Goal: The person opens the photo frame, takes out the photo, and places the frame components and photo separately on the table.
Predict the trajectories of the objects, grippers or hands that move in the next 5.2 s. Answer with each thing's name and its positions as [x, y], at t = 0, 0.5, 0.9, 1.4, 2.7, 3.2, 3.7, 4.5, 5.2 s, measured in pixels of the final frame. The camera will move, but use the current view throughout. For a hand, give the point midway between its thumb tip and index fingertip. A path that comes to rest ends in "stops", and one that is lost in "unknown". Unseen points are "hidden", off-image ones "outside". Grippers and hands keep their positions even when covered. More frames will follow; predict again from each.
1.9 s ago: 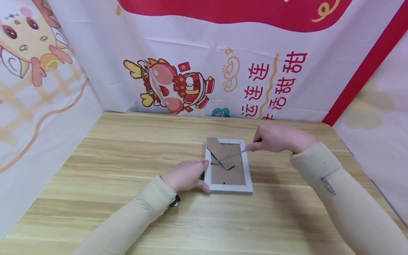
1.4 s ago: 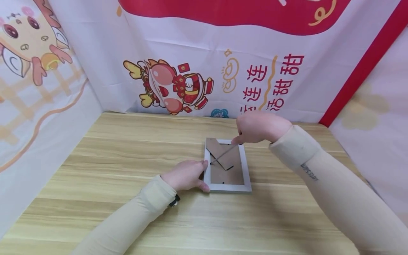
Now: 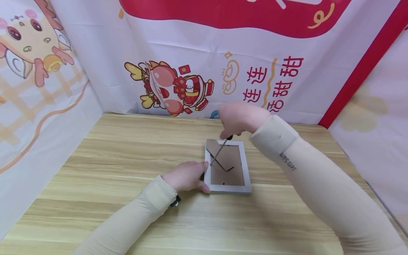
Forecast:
screwdriver with black and yellow handle: [226, 141] [226, 141] [216, 141] [213, 140] [217, 140] [213, 139] [211, 140] [220, 138] [215, 139]
right hand: [221, 138] [226, 135] [211, 133] [203, 130] [210, 134] [201, 132] [201, 134] [216, 134] [208, 133]

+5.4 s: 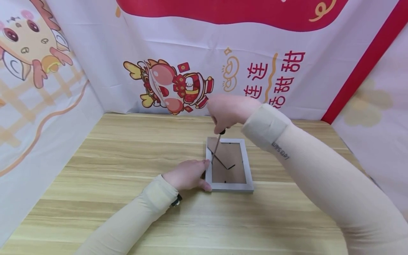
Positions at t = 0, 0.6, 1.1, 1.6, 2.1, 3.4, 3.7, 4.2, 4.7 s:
screwdriver with black and yellow handle: [219, 137] [243, 143] [241, 140] [227, 139] [222, 139] [244, 120] [275, 117] [307, 147] [318, 161]
right hand: [215, 133] [242, 141] [238, 139] [224, 136] [217, 135] [244, 122] [269, 121] [306, 149] [316, 165]

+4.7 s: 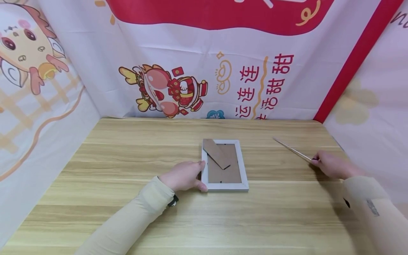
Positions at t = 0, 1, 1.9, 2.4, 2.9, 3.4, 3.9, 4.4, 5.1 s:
left hand: [204, 175] [204, 176] [204, 177] [194, 183] [190, 171] [197, 158] [199, 153] [200, 166] [201, 175]
right hand: [308, 163] [269, 145] [236, 147] [239, 158] [249, 164] [251, 182] [249, 185] [289, 156] [310, 162]

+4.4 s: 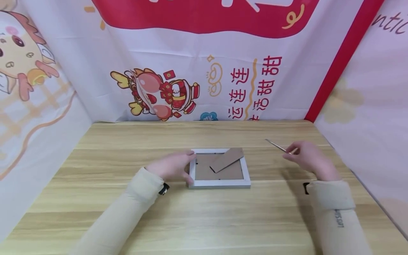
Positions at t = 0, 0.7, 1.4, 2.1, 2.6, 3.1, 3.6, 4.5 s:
screwdriver with black and yellow handle: [293, 155] [298, 159] [299, 161] [290, 142] [258, 145] [242, 157] [235, 162] [231, 159]
left hand: [193, 168] [194, 176] [195, 176] [195, 176] [194, 175] [193, 173] stops
right hand: [280, 155] [300, 160] [301, 165] [290, 144] [266, 148] [248, 158] [242, 162] [238, 157]

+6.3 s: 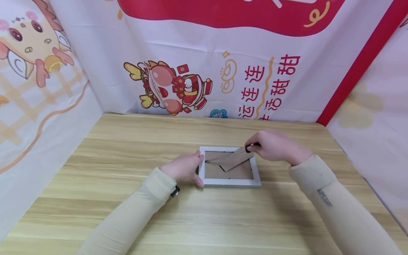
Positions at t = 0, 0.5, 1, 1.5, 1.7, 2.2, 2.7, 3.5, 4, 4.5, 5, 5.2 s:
screwdriver with black and yellow handle: [241, 150] [229, 141] [223, 139] [218, 138] [215, 138] [212, 140] [209, 140] [209, 139] [237, 143] [239, 149] [226, 141] [218, 138]
right hand: [244, 149] [235, 136] [224, 131] [216, 129] [215, 130] [209, 132] [206, 131] [206, 131] [238, 141] [244, 147] [229, 136] [218, 129]

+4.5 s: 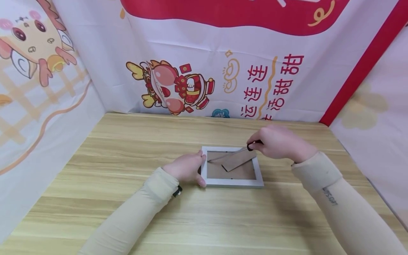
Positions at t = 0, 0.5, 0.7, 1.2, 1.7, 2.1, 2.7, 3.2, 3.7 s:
screwdriver with black and yellow handle: [242, 149] [229, 141] [221, 138] [215, 136] [213, 136] [218, 135] [212, 135] [213, 135] [239, 121]
right hand: [247, 148] [232, 136] [221, 129] [211, 128] [208, 128] [215, 126] [205, 125] [208, 125] [241, 119]

